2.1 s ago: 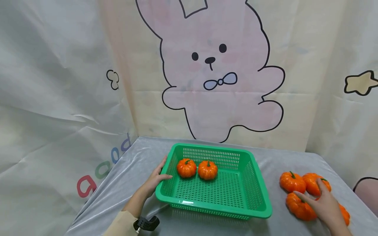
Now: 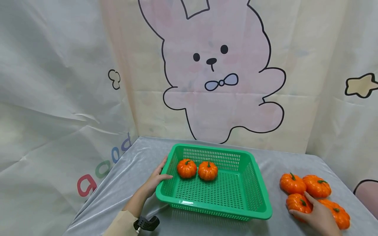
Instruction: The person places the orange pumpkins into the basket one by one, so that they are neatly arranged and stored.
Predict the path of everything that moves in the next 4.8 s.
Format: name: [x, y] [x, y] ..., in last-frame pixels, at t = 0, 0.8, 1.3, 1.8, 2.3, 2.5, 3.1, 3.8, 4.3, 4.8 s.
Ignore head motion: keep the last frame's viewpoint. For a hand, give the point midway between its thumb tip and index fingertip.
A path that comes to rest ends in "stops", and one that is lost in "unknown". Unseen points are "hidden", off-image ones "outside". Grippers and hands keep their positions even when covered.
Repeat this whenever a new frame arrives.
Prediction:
small orange pumpkin: [299, 205] [296, 189] [283, 173] [267, 161] [248, 155] [244, 154] [237, 160] [235, 162] [234, 165] [234, 169]
right hand: [302, 203] [299, 185] [285, 169] [269, 157] [249, 151] [245, 150] [238, 156] [235, 159] [234, 163] [233, 167]

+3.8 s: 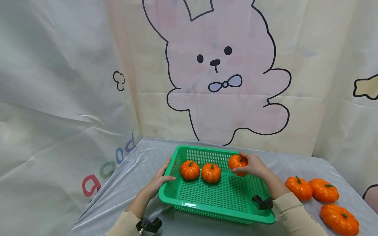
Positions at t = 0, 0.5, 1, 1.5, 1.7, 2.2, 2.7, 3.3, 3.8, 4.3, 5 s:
small orange pumpkin: [239, 165] [238, 168] [237, 171] [237, 174] [237, 174] [236, 177] stops
right hand: [239, 162] [238, 165] [237, 169] [235, 172] [235, 174] [235, 176] [234, 177] [235, 177] [235, 176] [235, 171] [247, 153]

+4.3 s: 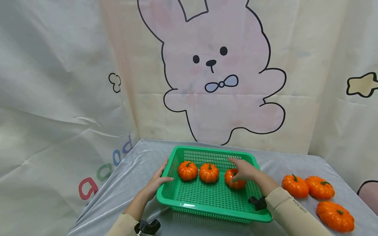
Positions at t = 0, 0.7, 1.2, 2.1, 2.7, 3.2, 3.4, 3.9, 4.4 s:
right hand: [232, 171] [244, 152] [267, 147] [298, 157] [306, 169] [307, 176] [307, 177] [303, 181] [300, 182]

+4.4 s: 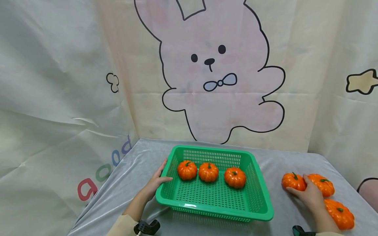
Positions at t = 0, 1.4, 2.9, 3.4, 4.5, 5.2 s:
small orange pumpkin: [294, 184] [294, 184] [292, 169] [289, 163] [270, 150] [261, 147]
right hand: [300, 180] [300, 182] [300, 165] [297, 160] [275, 147] [267, 145]

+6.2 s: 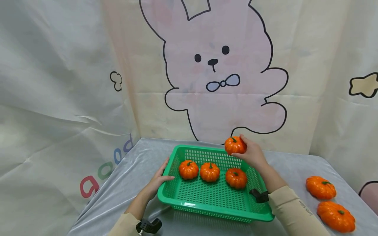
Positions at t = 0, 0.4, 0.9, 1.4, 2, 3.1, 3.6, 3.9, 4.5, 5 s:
small orange pumpkin: [235, 146] [228, 150] [215, 155] [205, 162] [198, 172] [190, 186] [190, 187] stops
right hand: [240, 144] [231, 148] [218, 154] [208, 160] [199, 170] [191, 185] stops

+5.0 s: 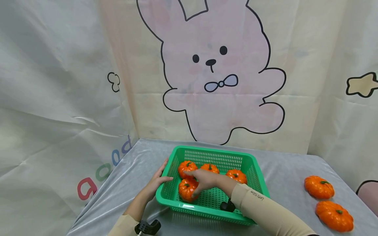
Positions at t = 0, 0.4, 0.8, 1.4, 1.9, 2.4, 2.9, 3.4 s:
right hand: [190, 185] [189, 183] [188, 179] [199, 170] [214, 165] [229, 159] [249, 157] [287, 159]

